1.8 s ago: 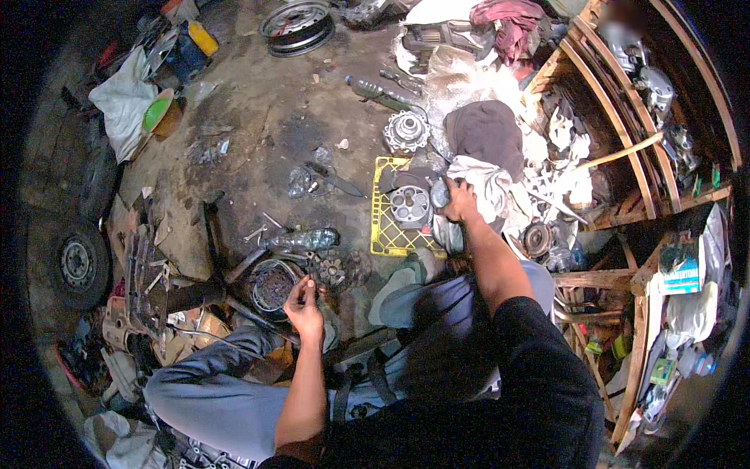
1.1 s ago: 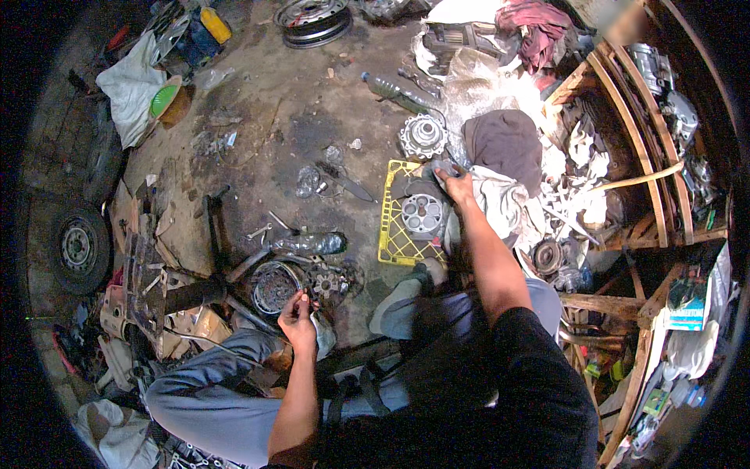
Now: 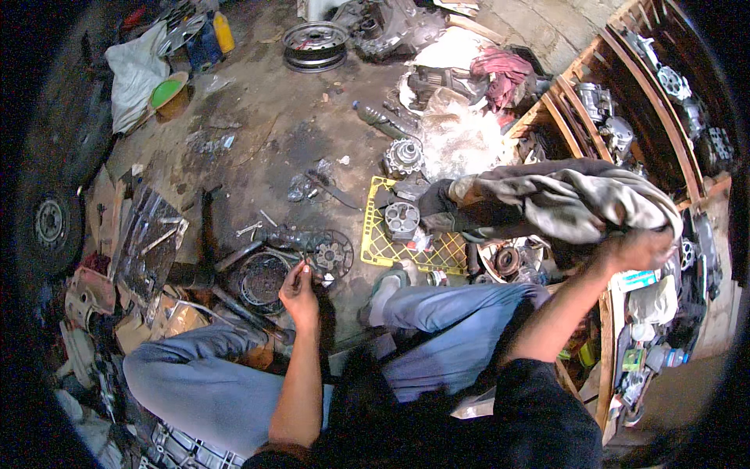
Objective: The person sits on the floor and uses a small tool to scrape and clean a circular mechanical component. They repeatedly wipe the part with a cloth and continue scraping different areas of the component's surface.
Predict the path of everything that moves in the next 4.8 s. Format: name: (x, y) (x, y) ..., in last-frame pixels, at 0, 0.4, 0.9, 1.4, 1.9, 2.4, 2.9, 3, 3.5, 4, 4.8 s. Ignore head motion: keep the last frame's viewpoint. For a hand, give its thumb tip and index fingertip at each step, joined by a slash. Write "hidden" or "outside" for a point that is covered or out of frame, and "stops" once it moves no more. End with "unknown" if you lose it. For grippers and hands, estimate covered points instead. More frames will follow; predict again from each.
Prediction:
round slotted metal clutch plate: (329, 254) (326, 254) (313, 247) (345, 254) (337, 273) (346, 260) (338, 261) (339, 263) (352, 256) (355, 251) (300, 255)
dirty white and grey cloth: (562, 202) (414, 251) (385, 246) (403, 243) (394, 247) (402, 239) (395, 242) (392, 241) (400, 239) (406, 237) (395, 235)
left hand: (310, 266)/(308, 260) (305, 267)/(304, 261) (305, 266)/(302, 264) (334, 275)/(330, 274) (350, 284)/(351, 276) (341, 273)/(330, 266) (320, 264)/(317, 262) (319, 263)/(315, 261) (334, 262)/(326, 262) (345, 261)/(335, 258) (287, 258)/(291, 260)
right hand: (662, 212)/(663, 210) (450, 228)/(445, 227) (374, 248)/(372, 232) (353, 245)/(357, 238) (345, 258)/(346, 259) (359, 243)/(362, 243) (374, 236)/(364, 240) (366, 248)/(364, 239) (362, 243)/(361, 251) (366, 241)/(369, 244) (452, 187)/(443, 196)

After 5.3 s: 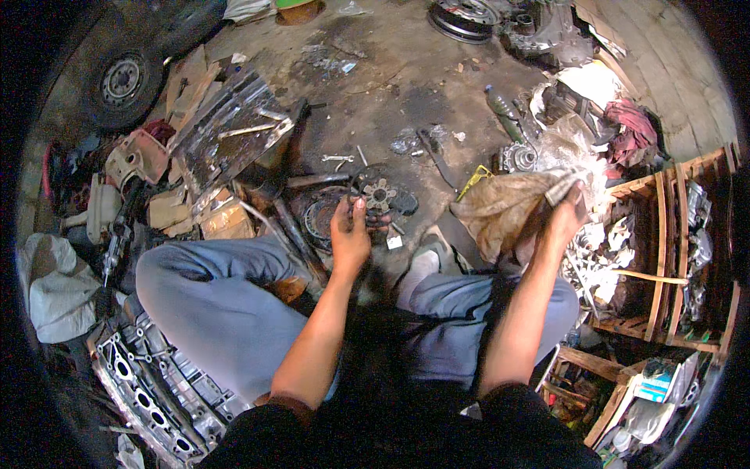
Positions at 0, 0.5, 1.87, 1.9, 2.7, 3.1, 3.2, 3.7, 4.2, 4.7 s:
round slotted metal clutch plate: (377, 197) (387, 205) (409, 232) (409, 231) (409, 231) (408, 234) (411, 233) (411, 230) (416, 228) (406, 220)
dirty white and grey cloth: (511, 211) (461, 208) (477, 235) (478, 234) (479, 235) (467, 227) (475, 227) (477, 232) (479, 233) (465, 227)
left hand: (360, 200)/(356, 197) (365, 202)/(364, 194) (397, 222)/(393, 215) (398, 222)/(394, 215) (401, 227)/(394, 216) (397, 224)/(394, 215) (399, 227)/(396, 217) (399, 221)/(396, 218) (404, 228)/(400, 222) (393, 221)/(392, 216)
right hand: (581, 180)/(570, 183) (469, 179)/(467, 185) (424, 220)/(426, 223) (426, 219)/(427, 223) (427, 217)/(428, 222) (456, 205)/(448, 202) (426, 223)/(432, 214) (458, 208)/(450, 217) (432, 215)/(431, 219) (474, 212)/(469, 198)

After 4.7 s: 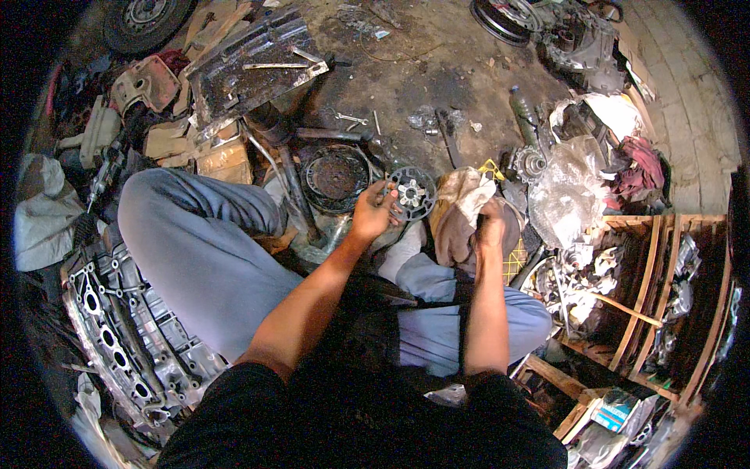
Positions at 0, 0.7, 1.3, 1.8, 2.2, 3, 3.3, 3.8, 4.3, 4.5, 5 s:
round slotted metal clutch plate: (410, 193) (426, 205) (417, 203) (413, 203) (423, 203) (416, 201) (417, 203) (415, 205) (395, 206) (387, 206) (380, 196)
dirty white and grey cloth: (466, 213) (476, 222) (466, 219) (466, 218) (469, 217) (468, 218) (470, 219) (469, 219) (457, 221) (449, 221) (455, 208)
left hand: (398, 191)/(397, 186) (413, 206)/(414, 201) (412, 210)/(411, 208) (409, 210)/(407, 208) (411, 203)/(410, 200) (411, 208)/(409, 203) (413, 210)/(412, 205) (413, 205)/(412, 203) (393, 183)/(387, 173) (376, 182)/(391, 170) (359, 172)/(395, 162)
right hand: (479, 201)/(475, 187) (444, 207)/(447, 197) (432, 209)/(438, 202) (428, 206)/(436, 202) (477, 199)/(460, 194) (431, 207)/(441, 190) (431, 205)/(443, 190) (436, 204)/(446, 191) (418, 217)/(419, 215) (454, 216)/(443, 200) (505, 202)/(465, 180)

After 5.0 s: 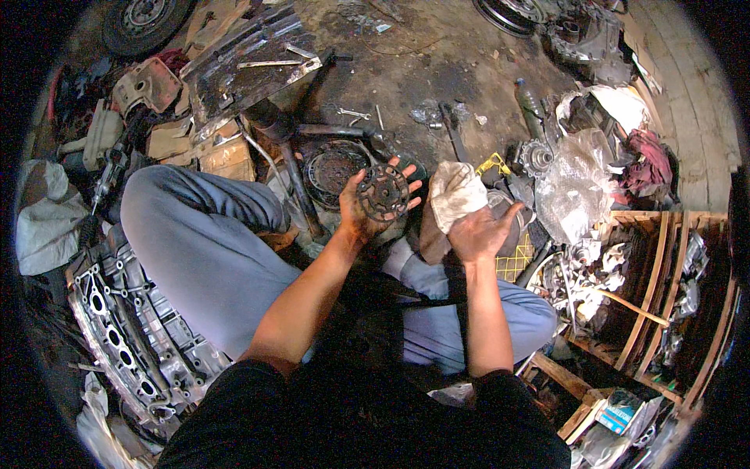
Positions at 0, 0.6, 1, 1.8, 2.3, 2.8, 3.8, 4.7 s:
round slotted metal clutch plate: (383, 192) (379, 202) (381, 204) (387, 206) (400, 194) (394, 189) (402, 187) (405, 198)
dirty white and grey cloth: (459, 204) (451, 210) (454, 211) (460, 209) (469, 211) (466, 212) (487, 213) (487, 213)
left hand: (362, 168)/(399, 157) (373, 173)/(401, 170) (377, 176)/(403, 170) (377, 175)/(400, 176) (380, 170)/(408, 163) (378, 166)/(390, 153) (385, 167)/(394, 152) (399, 174)/(409, 164)
right hand: (511, 198)/(470, 175) (400, 236)/(395, 218) (405, 227)/(401, 213) (408, 227)/(401, 202) (436, 206)/(433, 188) (425, 223)/(422, 200) (443, 200)/(445, 188) (434, 201)/(437, 195)

